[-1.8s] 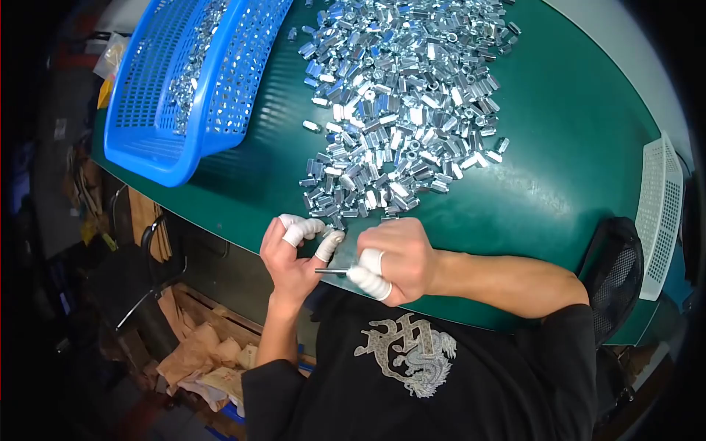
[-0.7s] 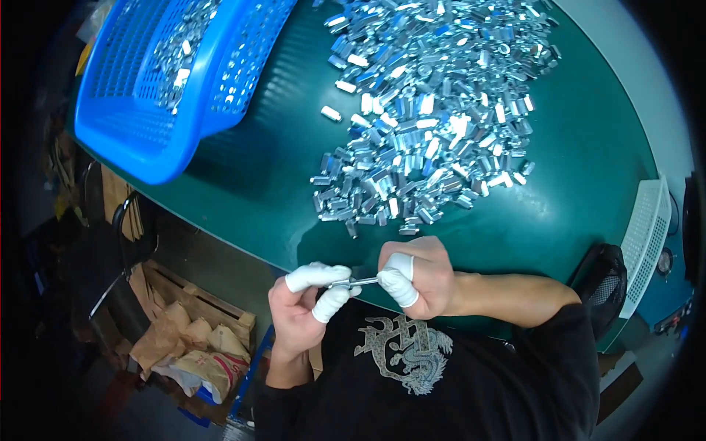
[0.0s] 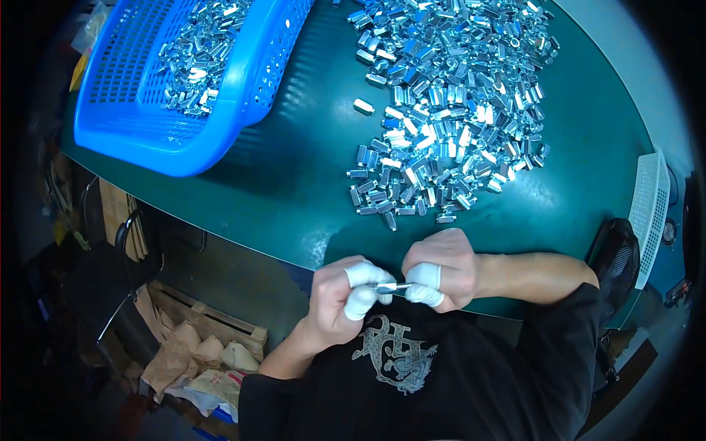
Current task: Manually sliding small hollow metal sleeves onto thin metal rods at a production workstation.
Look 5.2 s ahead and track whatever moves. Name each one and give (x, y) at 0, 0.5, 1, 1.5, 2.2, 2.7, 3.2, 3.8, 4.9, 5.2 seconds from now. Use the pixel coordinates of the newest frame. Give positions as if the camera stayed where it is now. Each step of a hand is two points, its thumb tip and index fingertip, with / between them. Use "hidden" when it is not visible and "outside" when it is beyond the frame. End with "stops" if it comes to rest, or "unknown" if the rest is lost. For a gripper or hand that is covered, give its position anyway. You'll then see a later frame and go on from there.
thin metal rod: (400, 287) (396, 284) (385, 278) (423, 243) (513, 135) (494, 145) (551, 75) (503, 107) (471, 144) (477, 144)
small hexagonal metal sleeve: hidden hidden hidden hidden hidden hidden hidden (367, 154) (463, 146) hidden
left hand: (387, 294)/(384, 285) (398, 292)/(383, 279) (145, 92)/(131, 84) (400, 200)/(379, 183) (441, 183)/(445, 131) (464, 167)/(477, 138) (185, 63)/(165, 32) (376, 168)/(364, 150) (477, 162)/(472, 131) (462, 144)/(451, 157)
right hand: (409, 292)/(421, 280) (406, 282)/(418, 278) (407, 277)/(420, 270) (455, 244)/(457, 242) (552, 109)/(549, 178) (507, 121)/(498, 189) (593, 60)/(564, 104) (541, 84)/(535, 154) (489, 119)/(492, 179) (493, 117)/(488, 172)

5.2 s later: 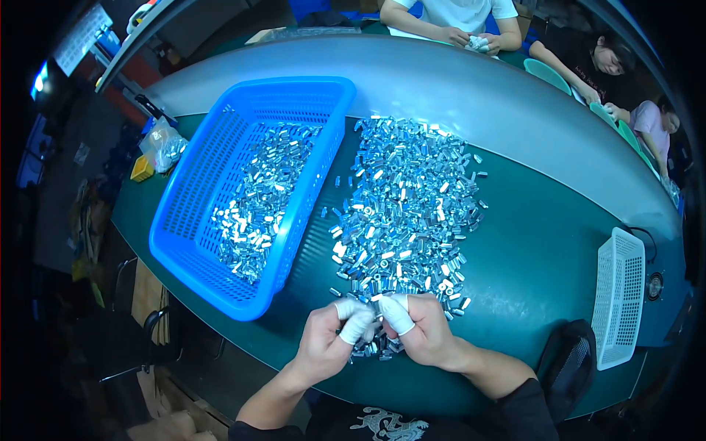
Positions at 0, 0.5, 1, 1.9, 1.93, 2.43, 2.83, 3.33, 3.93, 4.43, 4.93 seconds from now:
thin metal rod: (377, 319) (501, 198) (485, 187) (460, 204) (459, 203) (456, 221) (419, 254) (422, 240) (407, 253) (412, 245) (507, 167)
small hexagonal metal sleeve: hidden hidden hidden hidden hidden hidden (382, 258) (397, 240) (401, 253) (403, 244) hidden
left hand: (374, 318)/(374, 323) (238, 233)/(231, 219) (463, 296)/(474, 284) (329, 225)/(331, 198) (331, 225)/(333, 197) (333, 233)/(333, 216) (387, 268)/(386, 243) (403, 252)/(405, 239) (413, 266)/(411, 245) (408, 247)/(401, 256) (377, 208)/(374, 209)
right hand: (382, 306)/(389, 331) (543, 177)/(503, 217) (536, 145)/(513, 233) (489, 190)/(469, 214) (490, 189)/(471, 217) (488, 202)/(469, 235) (454, 232)/(442, 270) (441, 229)/(439, 267) (429, 234)/(419, 272) (427, 232)/(419, 267) (530, 173)/(511, 192)

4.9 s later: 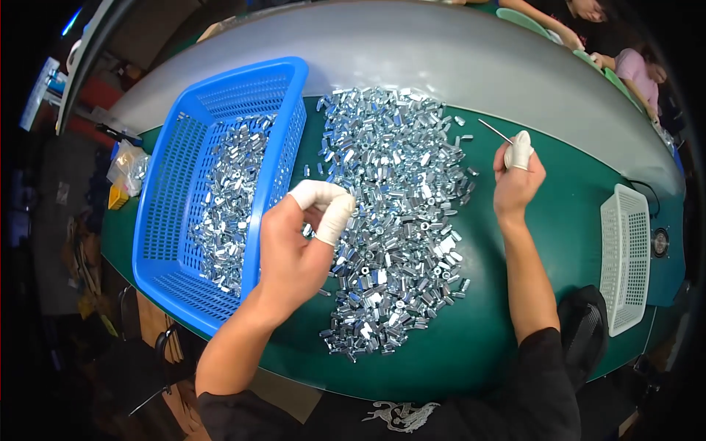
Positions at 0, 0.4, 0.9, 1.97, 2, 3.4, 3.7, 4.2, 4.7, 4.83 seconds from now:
thin metal rod: (496, 132) (519, 169) (475, 210) (394, 291) (390, 296) (380, 323) (405, 298) (458, 252) (486, 247) (493, 243)
left hand: (350, 204)/(347, 205) (210, 183)/(210, 177) (335, 255)/(329, 227) (362, 321)/(353, 300) (363, 322)/(353, 299) (348, 334)/(369, 325) (332, 323)/(345, 313) (350, 311)/(332, 300) (409, 255)/(385, 248) (410, 236)/(384, 232)
right hand: (523, 137)/(503, 159) (536, 173)/(519, 196) (498, 204)/(482, 222) (422, 272)/(413, 296) (418, 275)/(410, 300) (388, 304)/(404, 345) (428, 274)/(432, 327) (493, 230)/(488, 292) (522, 229)/(507, 283) (527, 226)/(513, 281)

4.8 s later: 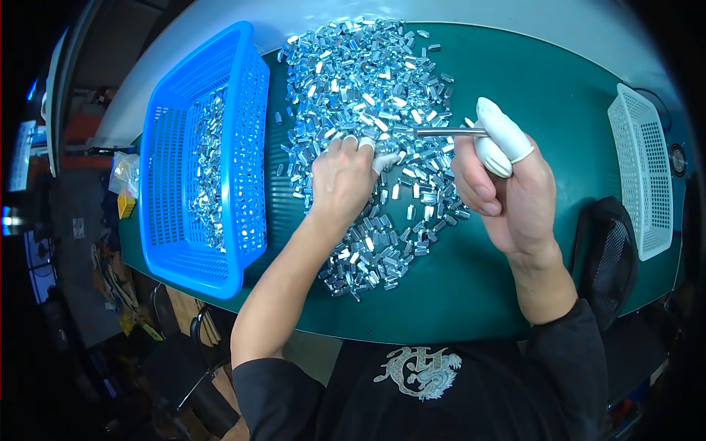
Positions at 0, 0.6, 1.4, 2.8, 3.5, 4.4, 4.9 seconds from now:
thin metal rod: (452, 132) (459, 110) (450, 130) (479, 115) (476, 115) (501, 100) (504, 106)
pile of metal sleeves: (370, 141) (380, 153) (342, 147) (377, 111) (363, 116) (364, 122) (367, 119)
left hand: (391, 159)/(363, 161) (375, 311)/(356, 267) (384, 251)/(413, 239) (384, 184)/(384, 157) (419, 217)/(419, 208) (478, 237)/(489, 218) (451, 193)/(452, 178)
right hand: (492, 105)/(491, 176) (496, 86)/(499, 160) (485, 100)/(483, 177) (518, 95)/(509, 159) (520, 92)/(509, 159) (536, 87)/(527, 137) (541, 90)/(535, 147)

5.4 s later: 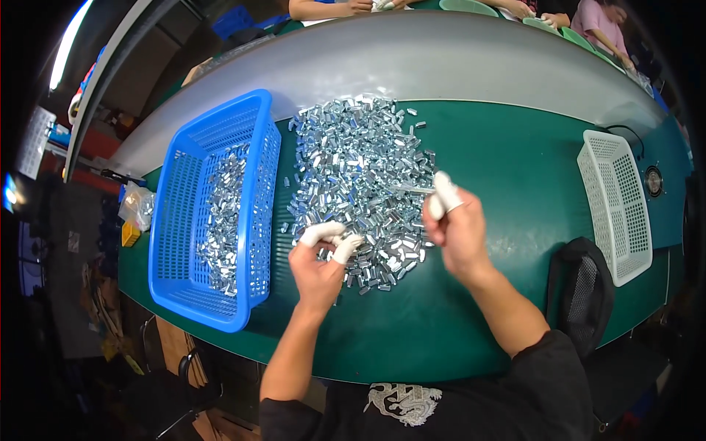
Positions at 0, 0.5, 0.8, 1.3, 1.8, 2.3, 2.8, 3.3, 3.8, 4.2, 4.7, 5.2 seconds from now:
thin metal rod: (415, 190) (353, 304) (345, 338) (347, 327) (350, 329) (357, 328) (357, 329) (348, 335) (351, 336) (348, 324) (353, 330) (358, 327)
small hexagonal metal sleeve: (343, 235) (309, 298) (308, 323) (326, 336) (337, 337) (350, 332) (352, 333) (204, 292) hidden hidden hidden hidden
small hexagonal metal sleeve: hidden hidden (306, 297) (306, 297) (306, 297) (306, 297) (306, 297) (306, 297) (306, 297) (325, 335) (335, 335) (347, 326)
left hand: (358, 240)/(346, 232) (308, 305)/(303, 288) (302, 328)/(306, 317) (324, 342)/(323, 328) (340, 345)/(338, 332) (357, 338)/(348, 320) (356, 335)/(351, 332) (211, 293)/(200, 286) (311, 312)/(302, 297) (334, 346)/(324, 337) (343, 348)/(338, 335) (359, 340)/(349, 326)
right hand: (444, 178)/(435, 217) (366, 298)/(383, 309) (361, 328)/(379, 333) (357, 314)/(376, 325) (358, 318)/(374, 332) (358, 320)/(368, 330) (359, 317)/(378, 332) (355, 323)/(378, 330) (359, 324)/(380, 331) (361, 308)/(377, 326) (359, 320)/(377, 328) (357, 321)/(371, 329)

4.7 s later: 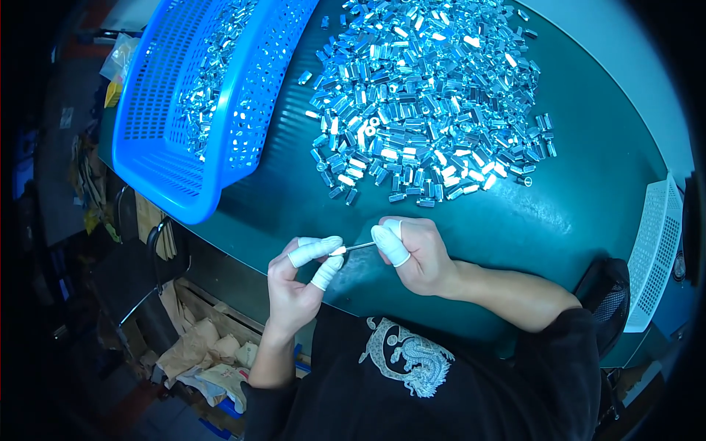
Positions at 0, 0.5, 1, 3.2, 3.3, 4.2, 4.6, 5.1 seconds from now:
thin metal rod: (361, 246) (370, 245) (372, 245) (367, 244) (368, 244) (374, 238) (369, 248) (356, 244)
small hexagonal metal sleeve: (336, 251) (360, 246) (363, 247) hidden hidden hidden hidden hidden
small hexagonal metal sleeve: hidden hidden hidden (349, 250) (350, 250) (362, 240) (343, 257) hidden
left hand: (338, 263)/(337, 245) (364, 261)/(356, 239) (361, 251)/(352, 243) (350, 259)/(351, 241) (352, 259)/(354, 241) (369, 259)/(359, 221) (354, 255)/(345, 247) (269, 190)/(260, 176)

